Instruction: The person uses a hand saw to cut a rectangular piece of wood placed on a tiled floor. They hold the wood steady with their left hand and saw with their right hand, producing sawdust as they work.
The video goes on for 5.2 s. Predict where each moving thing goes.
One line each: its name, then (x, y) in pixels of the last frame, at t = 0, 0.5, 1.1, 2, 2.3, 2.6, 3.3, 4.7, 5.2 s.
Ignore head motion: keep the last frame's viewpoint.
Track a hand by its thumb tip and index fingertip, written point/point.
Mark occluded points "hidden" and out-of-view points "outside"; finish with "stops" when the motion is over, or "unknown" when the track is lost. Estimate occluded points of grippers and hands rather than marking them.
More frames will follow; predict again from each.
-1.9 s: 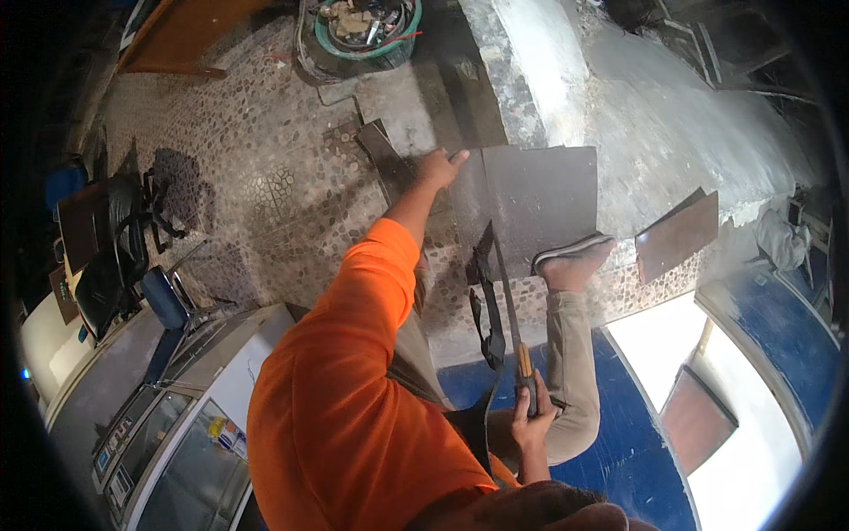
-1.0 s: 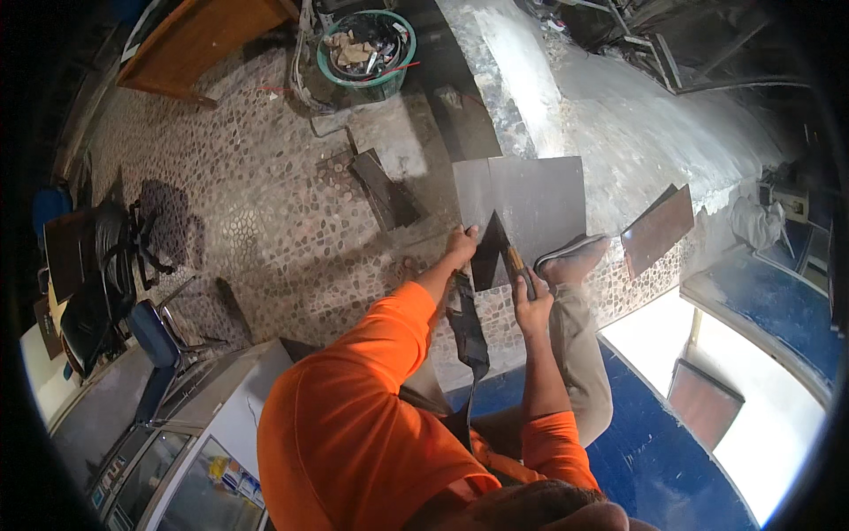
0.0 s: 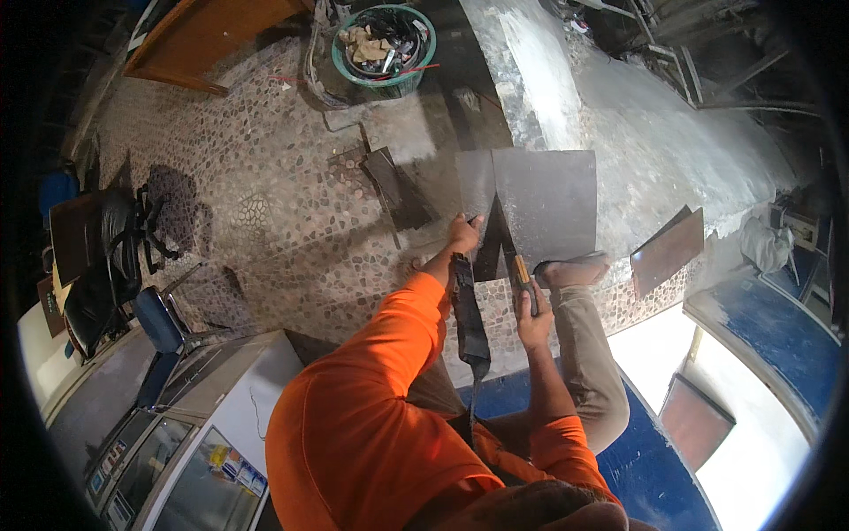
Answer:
hand saw with orange and black handle: (519, 265) (536, 339) (532, 327) (524, 334) (517, 267) (533, 345) (519, 276) (533, 344) (534, 346)
right hand: (526, 292)/(532, 279) (549, 376)/(557, 360) (541, 361)/(548, 349) (531, 364)/(539, 349) (523, 300)/(530, 290) (540, 381)/(547, 368) (529, 308)/(533, 299) (547, 377)/(552, 364) (544, 375)/(549, 362)

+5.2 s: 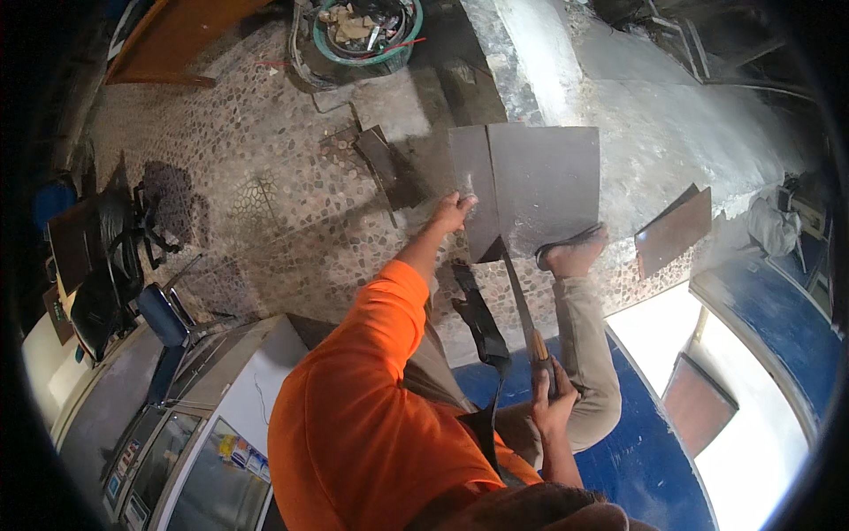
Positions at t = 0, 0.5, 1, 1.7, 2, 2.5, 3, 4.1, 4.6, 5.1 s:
hand saw with orange and black handle: (531, 332) (526, 328) (524, 318) (516, 260) (558, 239) (536, 249) (514, 253) (512, 259) (512, 252) (504, 251)
large dark laminated board: (545, 186) (545, 186) (545, 186) (545, 186) (544, 209) (507, 218) (482, 220) (503, 197) (495, 203) (500, 209)
narrow wood strip, one side pale: (476, 191) (473, 191) (471, 193) (397, 186) (360, 208) stops
left hand: (474, 197)/(454, 194) (473, 198)/(452, 193) (470, 199)/(452, 197) (420, 197)/(403, 204) (522, 200)/(507, 186) (488, 207)/(483, 193) (478, 207)/(467, 195) (468, 146)/(447, 134) (461, 150)/(437, 140) (460, 156)/(443, 143)
right hand: (541, 363)/(546, 348) (535, 357)/(543, 343) (535, 348)/(543, 336) (517, 311)/(523, 292) (570, 323)/(578, 303) (550, 324)/(560, 306) (534, 319)/(548, 299) (520, 324)/(534, 305) (526, 311)/(536, 293) (520, 317)/(533, 300)

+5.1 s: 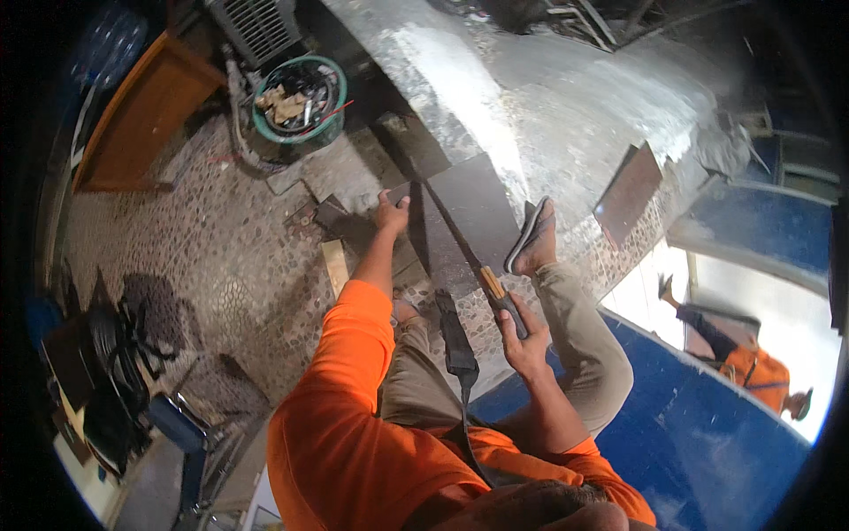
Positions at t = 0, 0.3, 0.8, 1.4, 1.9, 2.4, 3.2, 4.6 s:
hand saw with orange and black handle: (478, 265) (482, 257) (490, 268) (490, 273) (495, 277) (494, 279) (505, 267) (501, 269)
large dark laminated board: (459, 223) (479, 208) (495, 222) (494, 222) (493, 224) (493, 220) (488, 224) (482, 229)
left hand: (416, 201)/(398, 194) (416, 188)/(397, 181) (411, 197)/(391, 178) (415, 197)/(393, 182) (415, 202)/(397, 200) (417, 208)/(400, 199) (431, 201)/(413, 184) (435, 195)/(419, 189)
right hand: (512, 317)/(518, 299) (506, 312)/(513, 288) (502, 319)/(510, 299) (504, 328)/(512, 308) (506, 328)/(516, 305) (505, 328)/(516, 304) (536, 323)/(541, 302) (528, 317)/(533, 298)

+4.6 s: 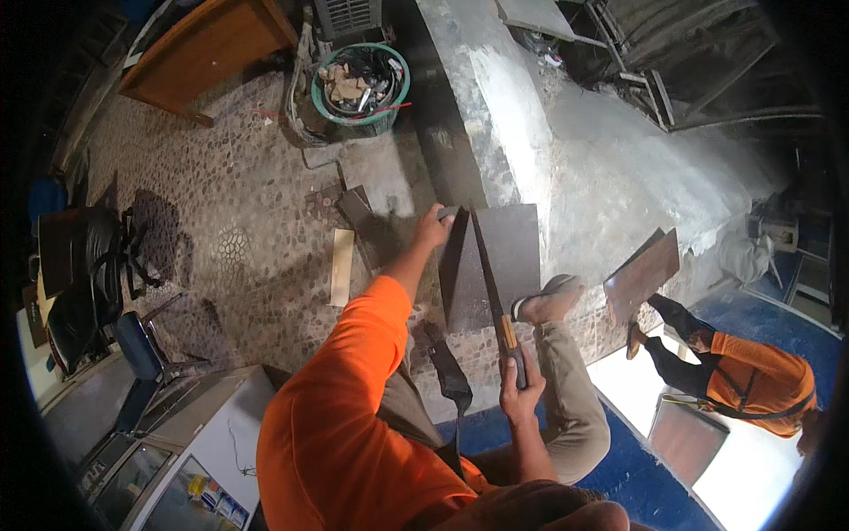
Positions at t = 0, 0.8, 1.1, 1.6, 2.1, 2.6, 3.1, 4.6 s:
hand saw with orange and black handle: (497, 308) (494, 310) (489, 244) (486, 225) (479, 223) (479, 219) (482, 222) (472, 219)
right hand: (509, 361)/(520, 345) (504, 360)/(517, 341) (496, 275)/(504, 262) (497, 266)/(506, 252) (491, 265)/(499, 256) (490, 259)/(497, 248) (492, 261)/(498, 252) (488, 260)/(492, 254)

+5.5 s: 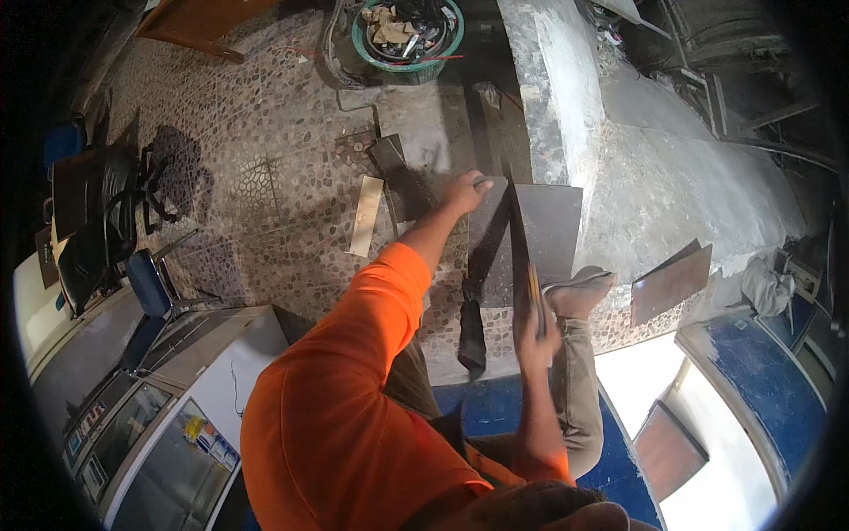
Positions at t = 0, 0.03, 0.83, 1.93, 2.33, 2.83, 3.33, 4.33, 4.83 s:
hand saw with orange and black handle: (528, 265) (528, 237) (520, 326) (527, 322) (522, 341) (523, 338) (521, 345) (517, 353) (513, 345)
right hand: (532, 319)/(537, 307) (532, 287)/(535, 276) (529, 371)/(534, 355) (529, 355)/(535, 340) (530, 382)/(536, 365) (529, 383)/(534, 368) (526, 390)/(535, 373) (519, 394)/(527, 379) (517, 383)/(526, 369)

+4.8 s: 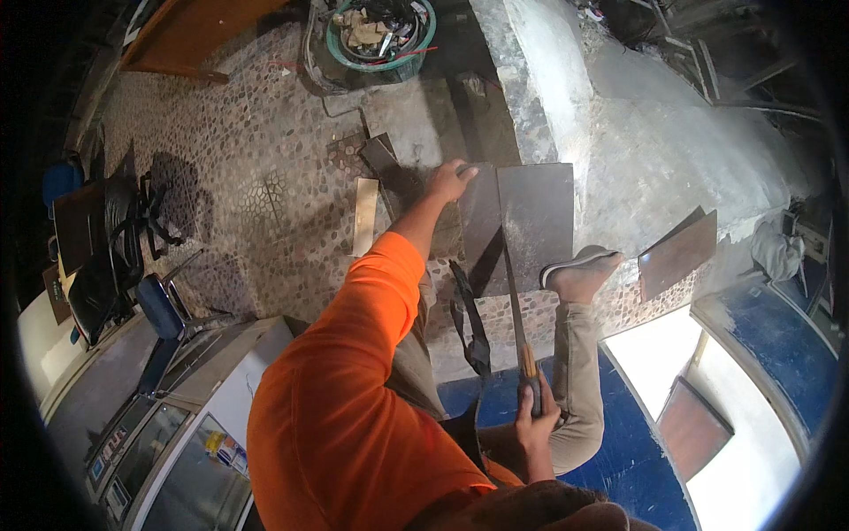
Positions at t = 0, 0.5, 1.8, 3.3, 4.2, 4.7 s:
hand saw with orange and black handle: (521, 337) (527, 272) (524, 284) (519, 283) stops
left hand: (476, 170)/(462, 164) (486, 179)/(452, 162) (487, 215)/(459, 218) (486, 212)/(457, 211) stops
right hand: (528, 376)/(537, 361) (527, 293)/(536, 282) (520, 314)/(529, 301) stops

